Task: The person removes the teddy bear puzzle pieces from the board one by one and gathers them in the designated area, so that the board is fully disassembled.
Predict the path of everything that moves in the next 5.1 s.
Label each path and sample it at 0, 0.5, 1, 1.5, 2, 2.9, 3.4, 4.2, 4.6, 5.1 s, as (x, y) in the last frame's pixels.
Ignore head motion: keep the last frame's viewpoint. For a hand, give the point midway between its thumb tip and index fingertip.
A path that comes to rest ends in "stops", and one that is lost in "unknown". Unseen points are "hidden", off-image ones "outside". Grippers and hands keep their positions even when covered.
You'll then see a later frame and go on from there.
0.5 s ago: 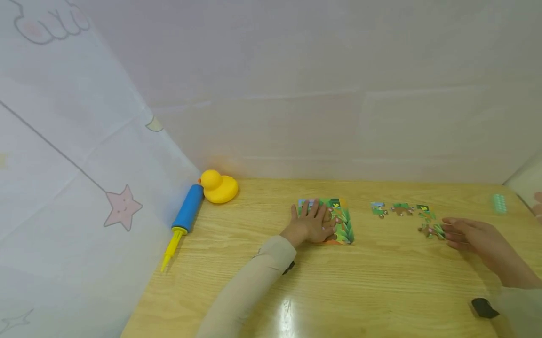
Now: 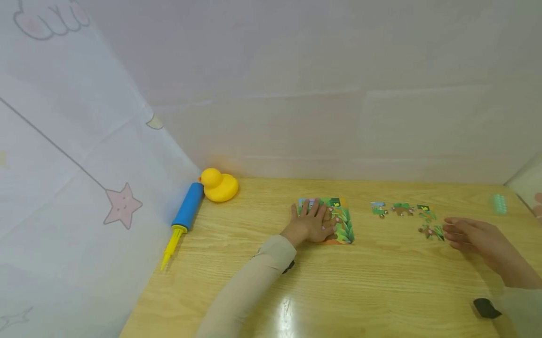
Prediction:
brown bear center puzzle piece: hidden hidden (323, 220) (323, 220) (323, 220) (324, 220) (324, 219) (323, 218) (329, 215) (358, 209)
right hand: (443, 220) (412, 206) (359, 203) (326, 210) (325, 212) (323, 210) (320, 211) (319, 210) (329, 207) (357, 202)

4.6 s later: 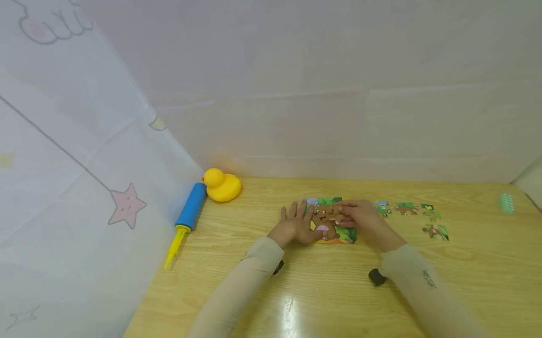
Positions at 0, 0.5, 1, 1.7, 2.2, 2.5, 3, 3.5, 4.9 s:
brown bear center puzzle piece: (332, 215) (361, 208) (397, 216) (415, 229) (414, 229) (414, 228) (414, 227) (414, 229) hidden
right hand: (332, 206) (360, 202) (395, 212) (414, 223) (413, 222) (412, 219) (414, 216) (418, 216) (370, 207)

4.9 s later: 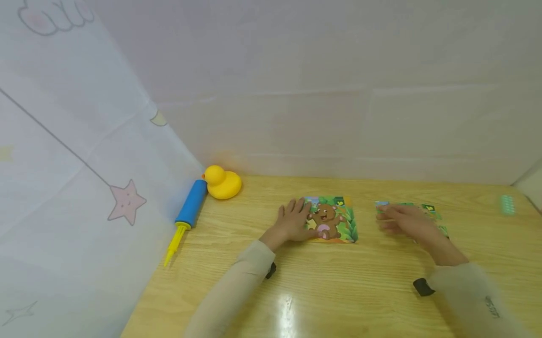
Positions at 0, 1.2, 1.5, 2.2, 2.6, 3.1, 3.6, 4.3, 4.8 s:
puzzle piece with bear arm and yellow star: (310, 221) (310, 221) (310, 221) (310, 218) (311, 218) (316, 217) (329, 214) (354, 213) (378, 214)
right hand: (372, 208) (319, 215) (318, 215) (313, 213) (310, 210) (313, 207) (328, 205) (351, 204) (376, 207)

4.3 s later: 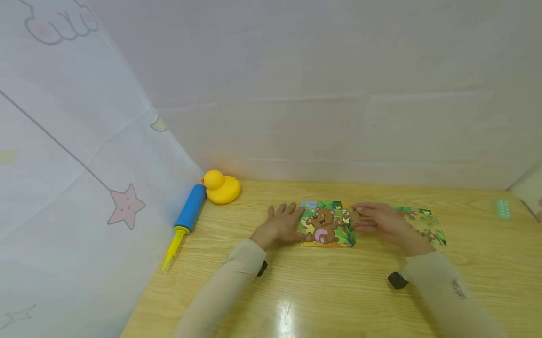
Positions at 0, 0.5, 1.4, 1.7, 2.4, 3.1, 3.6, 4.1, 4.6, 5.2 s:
puzzle piece with bear arm and yellow star: (351, 217) (375, 218) (386, 227) stops
right hand: (349, 208) (373, 211) (385, 219) (389, 218) (390, 214) (371, 213) (350, 217) (339, 217) stops

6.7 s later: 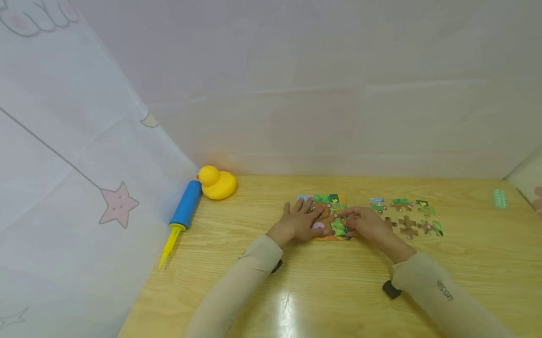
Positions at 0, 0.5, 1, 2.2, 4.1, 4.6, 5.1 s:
green leafy corner puzzle piece: (340, 228) (341, 227) (340, 228) (340, 226) (433, 241) (442, 249) hidden
right hand: (334, 218) (334, 217) (334, 218) (335, 216) (428, 231) (437, 242) unknown

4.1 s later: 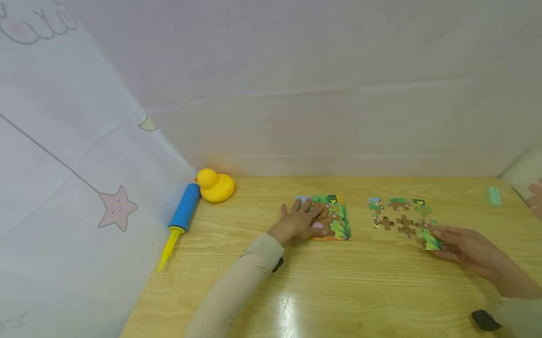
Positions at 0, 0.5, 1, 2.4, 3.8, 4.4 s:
green leafy corner puzzle piece: (429, 239) (438, 248) hidden (443, 255) stops
right hand: (425, 229) (434, 240) unknown

